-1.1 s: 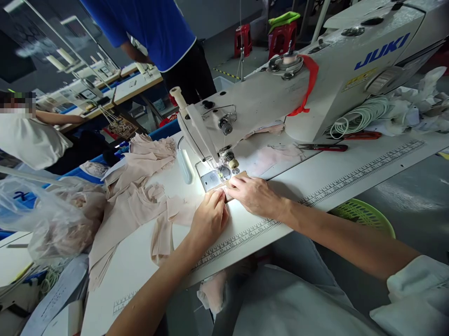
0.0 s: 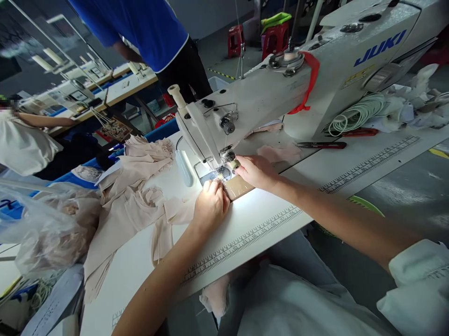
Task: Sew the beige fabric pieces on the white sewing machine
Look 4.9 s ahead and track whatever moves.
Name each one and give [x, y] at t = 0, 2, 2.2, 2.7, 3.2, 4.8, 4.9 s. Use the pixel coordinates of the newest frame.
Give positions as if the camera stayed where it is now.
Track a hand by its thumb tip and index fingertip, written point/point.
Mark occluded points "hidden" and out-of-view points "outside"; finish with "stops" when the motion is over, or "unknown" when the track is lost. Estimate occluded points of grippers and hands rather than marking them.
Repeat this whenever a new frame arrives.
beige fabric piece: [167, 227] [220, 294] [222, 295] hidden hidden hidden hidden
small pale pink fabric piece: hidden hidden hidden hidden [252, 161] [217, 195] [219, 194]
thin whitish fabric scrap: hidden hidden hidden hidden [265, 154] [254, 173] [251, 171]
left hand: [224, 192]/[229, 184] [207, 293]/[207, 294] [212, 303]/[214, 287] [263, 204]/[268, 195] [263, 176]/[266, 168] [214, 194]/[202, 190] [215, 194]/[203, 188]
right hand: [232, 164]/[234, 170] [254, 251]/[255, 255] [268, 272]/[266, 272] [272, 153]/[267, 156] [276, 151]/[271, 153] [254, 168]/[250, 169] [251, 169]/[246, 169]

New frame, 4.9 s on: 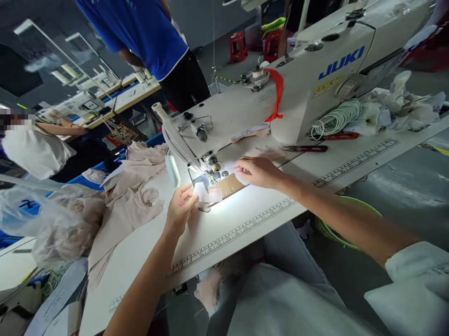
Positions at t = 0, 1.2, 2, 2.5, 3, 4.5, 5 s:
small pale pink fabric piece: [206, 194] [190, 195] [195, 197] [198, 195] [198, 201] [207, 198] [209, 198]
beige fabric panel: hidden hidden hidden hidden hidden [141, 216] [181, 226]
left hand: [201, 194]/[193, 189] [193, 199]/[189, 200] [193, 197]/[190, 205] [192, 199]/[190, 204] [194, 197]/[192, 205] [147, 208]/[148, 211] [211, 188]/[206, 193]

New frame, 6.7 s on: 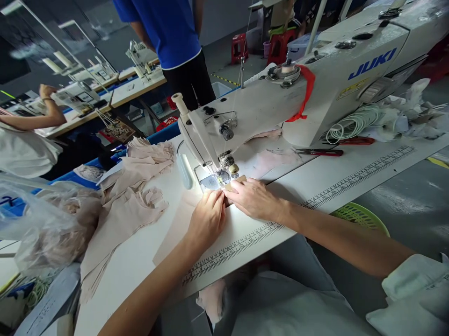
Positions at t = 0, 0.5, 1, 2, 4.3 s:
small pale pink fabric piece: [226, 197] [221, 191] [221, 188] [215, 187] hidden
beige fabric panel: [178, 227] [178, 222] [179, 219] [175, 221] [181, 278]
left hand: [222, 203]/[229, 197] [220, 197]/[224, 188] [222, 195]/[225, 188] [212, 188]/[212, 185] [181, 202]/[181, 210]
right hand: [233, 198]/[229, 196] [239, 186]/[233, 187] unknown

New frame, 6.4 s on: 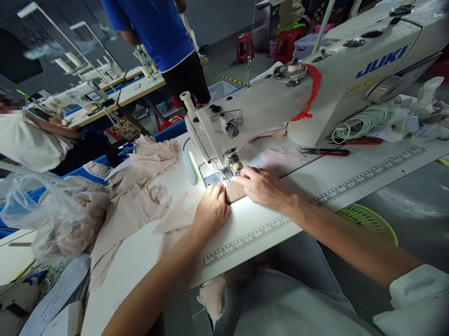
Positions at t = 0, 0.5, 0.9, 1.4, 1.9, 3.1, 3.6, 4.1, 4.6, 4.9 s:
beige fabric panel: [187, 271] [188, 267] [188, 265] [186, 266] [184, 261] hidden hidden hidden hidden hidden
beige fabric piece: [177, 216] [175, 214] [178, 213] [177, 214] [190, 220] hidden hidden hidden hidden hidden
small pale pink fabric piece: hidden hidden hidden hidden hidden hidden hidden [274, 156] [223, 196] [220, 198]
left hand: [222, 202]/[229, 188] [223, 197]/[230, 185] [223, 196]/[229, 184] [221, 193]/[227, 183] [196, 185]/[195, 185] unknown
right hand: [247, 183]/[237, 184] [248, 181]/[239, 183] [235, 166]/[238, 176] [234, 167]/[239, 177] [209, 254]/[201, 218] [270, 268]/[267, 269] [278, 157]/[275, 159] [279, 157]/[278, 159] [283, 159]/[282, 162] [283, 158]/[281, 157]

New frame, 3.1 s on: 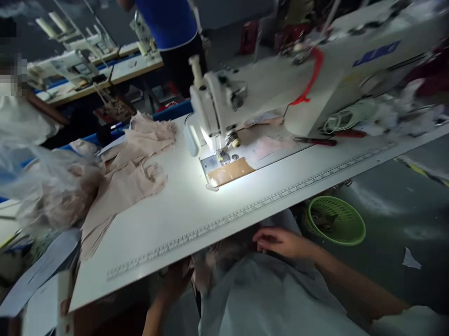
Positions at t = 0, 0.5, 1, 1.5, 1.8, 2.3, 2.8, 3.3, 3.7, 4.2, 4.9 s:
small pale pink fabric piece: hidden hidden [271, 140] [221, 173] [218, 174] [218, 174] [220, 176] [224, 175] [225, 175] [225, 173] [223, 167]
beige fabric panel: hidden hidden hidden hidden [149, 175] [159, 199] [186, 204] [168, 203] [168, 203] [173, 202] [176, 191]
right hand: [258, 239]/[256, 242] [274, 142]/[272, 145] [276, 142]/[274, 144] [279, 144]/[277, 148] [279, 143]/[277, 143] [247, 173]/[239, 171] [225, 182]/[229, 178] [233, 172]/[234, 176] [235, 172]/[234, 176] [232, 175]/[232, 178] [242, 161]/[237, 165]

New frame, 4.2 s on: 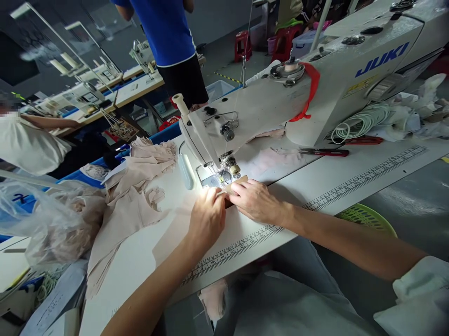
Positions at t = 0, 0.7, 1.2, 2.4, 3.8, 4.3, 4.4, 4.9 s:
small pale pink fabric piece: [227, 197] [224, 189] [223, 188] [217, 199] [224, 201] stops
beige fabric panel: [174, 233] [177, 219] [178, 218] [184, 234] [207, 235] stops
beige fabric piece: hidden hidden hidden hidden [142, 203] [188, 234] [177, 236] [162, 227]
left hand: [220, 200]/[226, 198] [222, 196]/[228, 187] [222, 196]/[228, 188] [203, 192]/[202, 201] [153, 211]/[156, 212] [192, 225]/[193, 233] [185, 215]/[185, 222] [222, 194]/[218, 199]
right hand: [234, 199]/[234, 200] [244, 182]/[239, 185] [235, 173]/[236, 176] [223, 198]/[227, 196] [241, 185]/[238, 187] unknown

